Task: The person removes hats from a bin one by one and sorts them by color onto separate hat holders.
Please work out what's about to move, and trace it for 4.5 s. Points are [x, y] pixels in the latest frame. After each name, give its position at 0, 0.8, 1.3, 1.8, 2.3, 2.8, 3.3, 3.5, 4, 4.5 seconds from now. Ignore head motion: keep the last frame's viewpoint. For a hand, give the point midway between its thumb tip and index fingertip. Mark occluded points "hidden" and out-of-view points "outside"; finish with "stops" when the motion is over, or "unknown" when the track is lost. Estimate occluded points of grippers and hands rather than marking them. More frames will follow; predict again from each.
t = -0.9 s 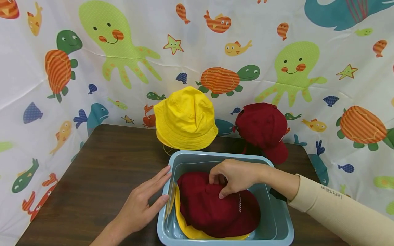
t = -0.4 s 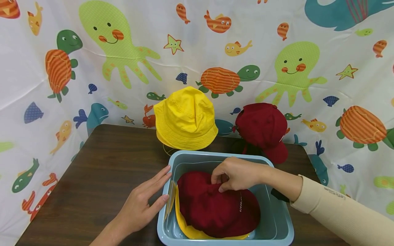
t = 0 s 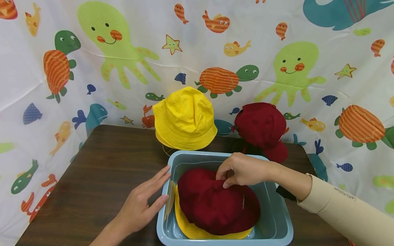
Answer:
maroon cap: [217, 202] [218, 195] [220, 191] [223, 184] [228, 177] [236, 163] [248, 145] [252, 139] [262, 126] [273, 116]
right hand: [209, 185] [215, 180] [218, 176] [227, 170] [235, 160] [247, 146] [262, 129] [266, 123] [277, 108] [287, 96]

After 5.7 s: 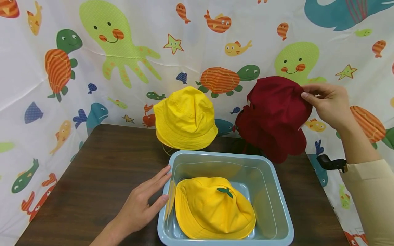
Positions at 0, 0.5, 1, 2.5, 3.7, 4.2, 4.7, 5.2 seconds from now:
maroon cap: [278, 113] [276, 118] [272, 121] [266, 127] stops
right hand: [287, 92] [281, 98] [277, 101] [266, 109] [270, 106] [267, 111] [261, 122] [250, 138]

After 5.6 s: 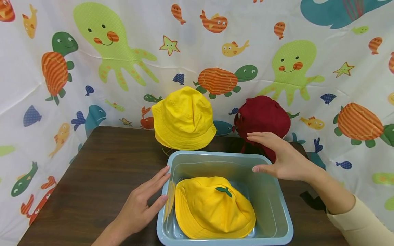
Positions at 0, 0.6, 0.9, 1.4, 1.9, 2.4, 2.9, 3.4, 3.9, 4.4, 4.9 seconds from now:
yellow bucket hat with green sprout: [214, 208] [214, 208] [214, 208] [214, 208] [214, 208] [214, 208] [216, 207] [217, 206] [221, 206] [223, 201] [224, 192]
right hand: [237, 153] [224, 170] [219, 180] [215, 189] [214, 191] [215, 194] [216, 191] [219, 186] [223, 184] [227, 175] [231, 166]

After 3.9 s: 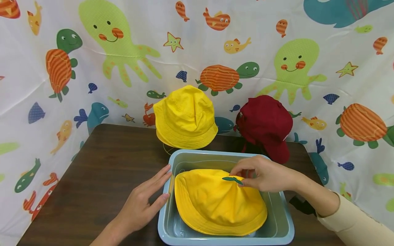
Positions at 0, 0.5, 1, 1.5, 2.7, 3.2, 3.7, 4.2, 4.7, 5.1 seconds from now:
yellow bucket hat with green sprout: [220, 202] [222, 197] [223, 188] [227, 184] [231, 153] [226, 142] [226, 122] [223, 107] [214, 93] [202, 91]
right hand: [222, 181] [226, 172] [231, 162] [232, 158] [234, 122] [233, 107] [239, 86] [234, 69] [223, 56] [209, 56]

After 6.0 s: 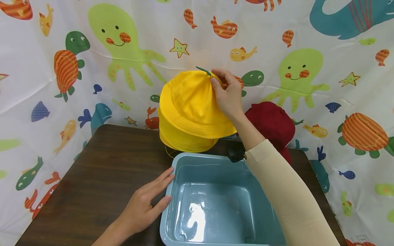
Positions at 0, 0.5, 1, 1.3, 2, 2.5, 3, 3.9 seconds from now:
yellow bucket hat with green sprout: [196, 105] [195, 110] [190, 115] stops
left hand: [162, 184] [161, 184] [162, 184] [161, 185] [149, 150] [143, 126] [143, 116] [146, 115]
right hand: [199, 77] [197, 82] [192, 88] [193, 89] [217, 90] [218, 100] [215, 108] [210, 123]

